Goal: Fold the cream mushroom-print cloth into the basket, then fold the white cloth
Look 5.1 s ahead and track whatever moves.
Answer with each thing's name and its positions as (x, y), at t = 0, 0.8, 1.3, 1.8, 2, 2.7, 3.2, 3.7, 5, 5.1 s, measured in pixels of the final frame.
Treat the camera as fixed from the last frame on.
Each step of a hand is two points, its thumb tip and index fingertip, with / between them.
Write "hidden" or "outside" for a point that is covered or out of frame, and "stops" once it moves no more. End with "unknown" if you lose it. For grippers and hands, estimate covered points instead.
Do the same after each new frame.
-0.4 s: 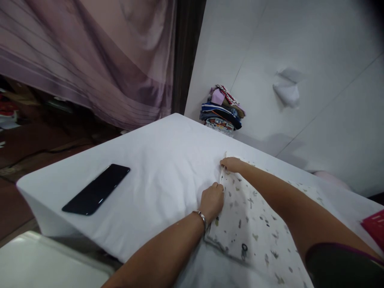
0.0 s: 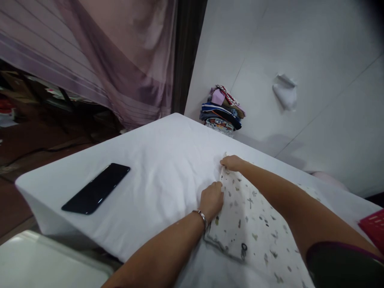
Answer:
cream printed cloth: (258, 222) (258, 221) (258, 220) (256, 218) (254, 216) (251, 208) (249, 206) (250, 205) stops
right hand: (228, 166)/(224, 167) (230, 162)/(226, 163) (229, 164)/(225, 164) (228, 164)/(223, 164) (228, 161)/(224, 161) (231, 153)/(230, 149) (230, 154)/(228, 154) (229, 155)/(228, 155) (232, 157)/(231, 155) (232, 158)/(230, 156)

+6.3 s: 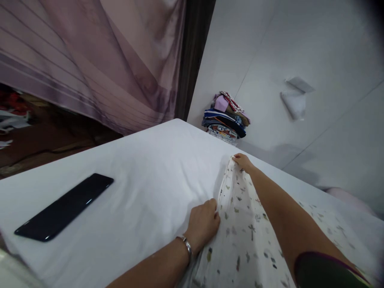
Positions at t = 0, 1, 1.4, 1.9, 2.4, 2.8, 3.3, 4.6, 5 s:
cream printed cloth: (255, 230) (253, 234) (262, 250) (263, 247) (266, 242) (264, 238) (266, 240) (296, 263) (274, 242)
left hand: (214, 215)/(214, 213) (214, 212)/(213, 211) (213, 212)/(212, 210) (214, 211)/(212, 211) (216, 208)/(212, 210) (216, 208)/(211, 208) (218, 209)/(213, 210) (222, 250)/(209, 223) unknown
right hand: (232, 159)/(231, 160) (225, 167)/(228, 162) (225, 171)/(228, 165) (250, 182)/(254, 177) (269, 191)/(272, 186) (291, 200)/(296, 197) (366, 283)/(367, 276) outside outside

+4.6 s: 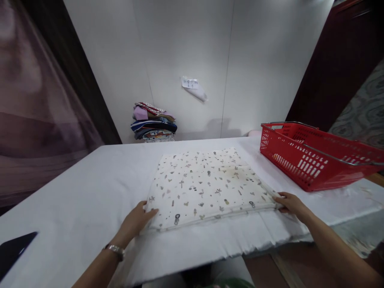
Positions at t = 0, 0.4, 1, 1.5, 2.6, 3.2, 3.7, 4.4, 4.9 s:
cream printed cloth: (205, 184) (208, 184) (205, 187) (205, 187) (206, 184) (208, 199) (206, 180) (204, 178) (204, 173)
right hand: (273, 196)/(275, 195) (276, 202)/(277, 198) (204, 180)/(206, 170) (219, 172)/(222, 165) (277, 207)/(263, 199) (299, 223)/(286, 215) (278, 169)/(275, 166) (242, 159)/(243, 159) (252, 155)/(254, 154)

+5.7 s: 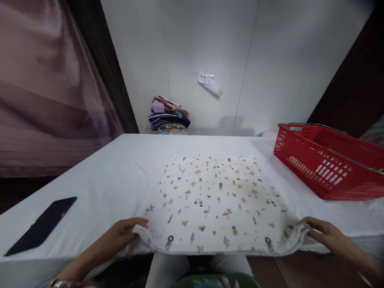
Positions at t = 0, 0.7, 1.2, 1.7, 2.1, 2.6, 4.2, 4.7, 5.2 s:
cream printed cloth: (216, 200) (216, 198) (217, 188) (224, 185) (220, 183) (215, 190) (247, 162) (227, 111) (212, 152)
left hand: (135, 237)/(149, 228) (140, 225)/(146, 222) (155, 199)/(160, 196) (174, 182)/(177, 167) (170, 185)/(175, 177) (180, 179)/(182, 174) (177, 148)/(178, 144) (125, 52)/(129, 31) (166, 101)/(168, 101)
right hand: (302, 229)/(298, 231) (261, 193)/(257, 193) (210, 214)/(203, 193) (177, 184)/(173, 170) (183, 194)/(177, 198) (204, 187)/(200, 184) (257, 107)/(254, 102) unknown

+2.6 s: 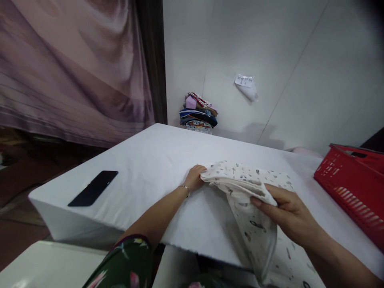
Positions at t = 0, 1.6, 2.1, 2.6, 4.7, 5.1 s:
cream printed cloth: (252, 204) (301, 184) (300, 120) (249, 159) (237, 194) (232, 184)
left hand: (206, 178)/(209, 174) (210, 147)/(212, 143) (209, 43)/(220, 21) (213, 98)/(213, 99) (193, 177)/(193, 176) (194, 181)/(193, 179)
right hand: (255, 202)/(246, 196) (342, 122)/(336, 114) unknown

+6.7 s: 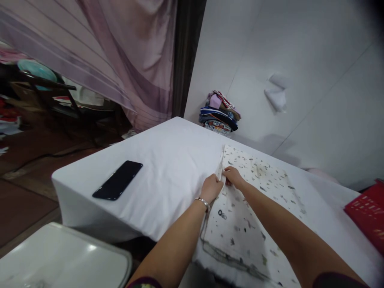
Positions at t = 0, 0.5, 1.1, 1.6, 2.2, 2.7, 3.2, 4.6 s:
cream printed cloth: (259, 188) (262, 186) (263, 185) (262, 187) (259, 187) (258, 193) (266, 202) (286, 224)
left hand: (218, 183)/(219, 183) (228, 184)/(230, 189) (226, 184)/(222, 184) (218, 179)/(218, 178) (219, 179)/(218, 174) (222, 176)/(221, 171) (226, 186)/(223, 189) (209, 246)/(205, 241)
right hand: (223, 175)/(222, 172) (226, 179)/(229, 178) (234, 175)/(236, 178) (229, 174)/(229, 173) (221, 178)/(220, 179) (226, 183)/(222, 181) (226, 190)/(228, 180) (231, 246)/(223, 243)

